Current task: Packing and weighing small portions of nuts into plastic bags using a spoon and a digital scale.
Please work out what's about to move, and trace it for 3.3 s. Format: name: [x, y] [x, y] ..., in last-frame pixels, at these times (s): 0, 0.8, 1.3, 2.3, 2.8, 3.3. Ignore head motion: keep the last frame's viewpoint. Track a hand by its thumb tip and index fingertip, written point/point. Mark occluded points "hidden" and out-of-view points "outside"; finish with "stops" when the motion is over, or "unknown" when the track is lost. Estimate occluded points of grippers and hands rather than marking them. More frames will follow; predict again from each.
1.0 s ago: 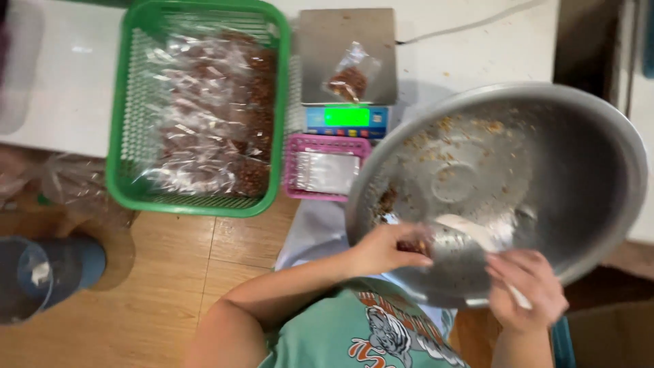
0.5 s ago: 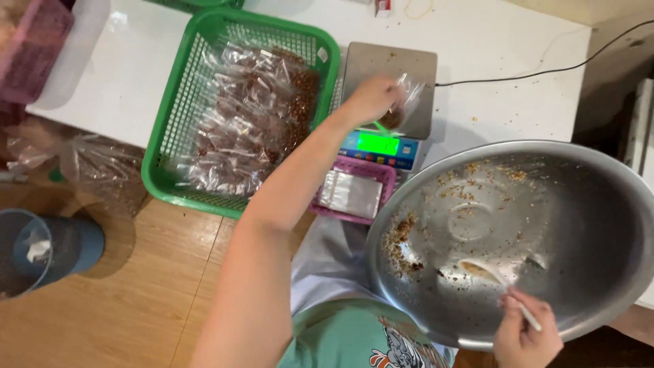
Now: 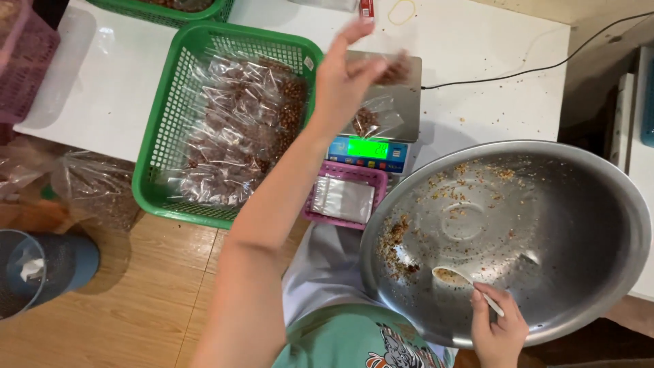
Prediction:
white plastic spoon: [466, 283] [446, 303] [455, 306] [462, 286] [424, 246] [457, 257]
small clear bag of nuts: [372, 120] [372, 120] [372, 120] [372, 120] [384, 63] [390, 186]
small clear bag of nuts: [388, 70] [423, 271] [417, 278] [382, 98] [382, 110] [382, 110]
left hand: [382, 66]/[374, 29] [428, 283]/[442, 264] [428, 264]/[436, 272] [383, 97]/[382, 98] [352, 33]/[359, 12] [396, 214]/[400, 179]
right hand: [477, 293]/[476, 288] [447, 302]/[436, 285] [448, 300]/[437, 281] [472, 289]/[468, 281] [436, 241]/[426, 243] [474, 255]/[466, 253]

